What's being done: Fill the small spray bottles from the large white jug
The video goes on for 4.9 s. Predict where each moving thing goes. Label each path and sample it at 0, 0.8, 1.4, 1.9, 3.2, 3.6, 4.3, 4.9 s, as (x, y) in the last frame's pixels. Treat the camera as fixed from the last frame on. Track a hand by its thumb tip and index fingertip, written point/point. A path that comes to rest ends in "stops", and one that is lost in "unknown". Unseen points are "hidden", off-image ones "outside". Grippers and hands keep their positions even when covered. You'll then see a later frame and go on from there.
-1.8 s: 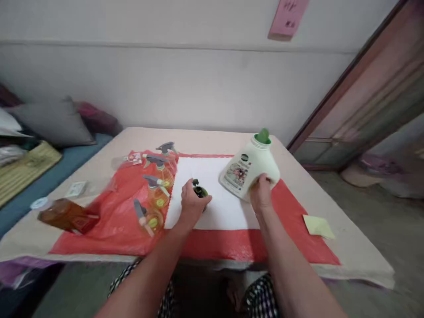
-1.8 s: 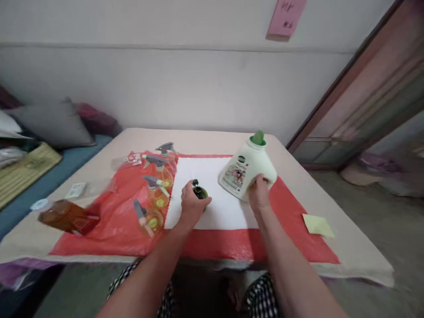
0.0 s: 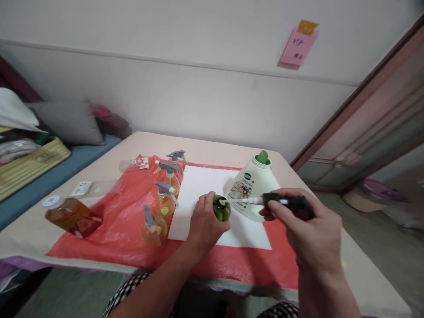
dark green bottle: (221, 208) (238, 211) (239, 212) (237, 211) (241, 212) (244, 213) (275, 217) (277, 178)
black pump head: (282, 201) (250, 195) (250, 200) (246, 198) (258, 195) (260, 197) (294, 186) (288, 165)
left hand: (223, 218)/(217, 195) (240, 221)/(234, 202) (238, 223)/(233, 206) (239, 223)/(234, 204) (246, 225)/(235, 199) (249, 224)/(236, 198) (260, 217)/(238, 190) (246, 212)/(237, 199)
right hand: (268, 201)/(275, 194) (243, 203)/(239, 191) (242, 208)/(239, 197) (240, 204)/(239, 192) (242, 209)/(236, 197) (244, 212)/(238, 198) (282, 197)/(275, 191) (281, 164)/(283, 169)

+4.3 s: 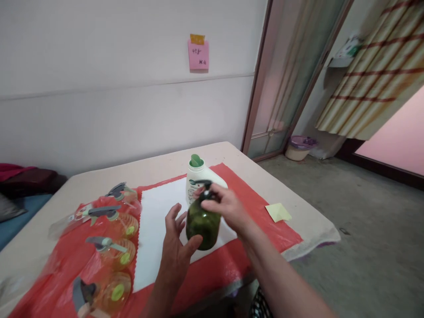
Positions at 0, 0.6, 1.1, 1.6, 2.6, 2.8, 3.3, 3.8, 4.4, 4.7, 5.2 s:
dark green bottle: (203, 224) (222, 171) hidden hidden hidden hidden hidden hidden hidden hidden hidden
black pump head: (205, 189) (224, 157) hidden hidden hidden hidden (210, 164) stops
round yellow spray bottle: (113, 292) (113, 292) (113, 292) (113, 292) (172, 239) (183, 229) (182, 231) (176, 247) stops
grey spray head with pink trigger: (83, 296) (83, 296) (83, 296) (83, 296) (168, 214) (181, 201) (182, 199) (174, 208) (174, 209) (177, 205) (178, 203)
ribbed amber spray bottle with grey head: (116, 252) (116, 252) (116, 252) (116, 252) (116, 252) (116, 252) (116, 252) (116, 252) (120, 275) (99, 237) (108, 235)
small orange spray bottle with grey head: (120, 222) (120, 222) (120, 222) (120, 222) (120, 222) (120, 222) (120, 222) (120, 222) (120, 222) (110, 229) (85, 247)
left hand: (198, 227)/(180, 206) (193, 224)/(185, 213) (201, 232)/(196, 219) (209, 284)/(218, 269) (161, 255)/(163, 244) (162, 234)/(164, 230) (160, 234)/(158, 229) (129, 237)/(136, 237) (119, 300)/(107, 281) (111, 243)/(95, 242) (114, 240)/(108, 237)
right hand: (201, 203)/(202, 196) (220, 159)/(224, 162) unknown

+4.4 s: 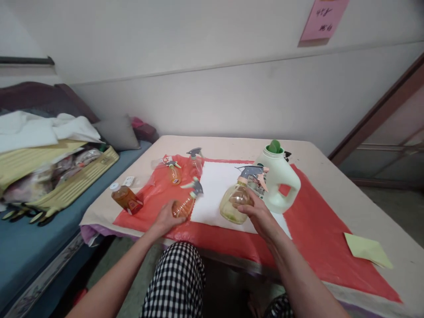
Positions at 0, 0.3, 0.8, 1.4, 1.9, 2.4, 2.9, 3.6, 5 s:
round yellow spray bottle: (235, 204) (236, 203) (237, 204) (235, 202) (239, 207) (240, 222) (235, 211) (202, 191) (227, 192)
grey spray head with pink trigger: (252, 174) (254, 173) (251, 173) (236, 174) (250, 183) (236, 180) (235, 178) (238, 164) (217, 180)
ribbed amber spray bottle with grey head: (185, 204) (178, 176) (184, 177) stops
left hand: (184, 216)/(179, 203) (185, 183)/(176, 177) (189, 181)/(185, 178) (244, 196)/(236, 189) (247, 209)/(241, 196) (245, 213)/(249, 203) (242, 211)/(237, 199) (203, 196)/(200, 188) (234, 191)/(218, 175)
right hand: (238, 206)/(236, 189) (238, 205)/(237, 187) (240, 207)/(239, 187) (237, 194)/(238, 182) (236, 191)/(236, 187) (242, 188)/(233, 190) (233, 186)/(232, 191) (228, 172)/(230, 176) (281, 172)/(278, 174)

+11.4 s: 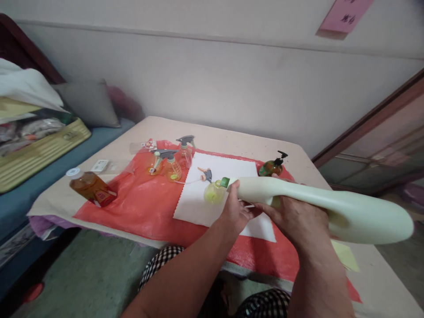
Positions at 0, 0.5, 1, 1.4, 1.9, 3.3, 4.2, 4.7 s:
right hand: (262, 196)/(276, 174) (261, 196)/(275, 171) (261, 196)/(276, 171) (261, 196)/(276, 172) (261, 196)/(276, 172) (261, 196)/(275, 174) (261, 196)/(276, 184) (261, 196)/(274, 180)

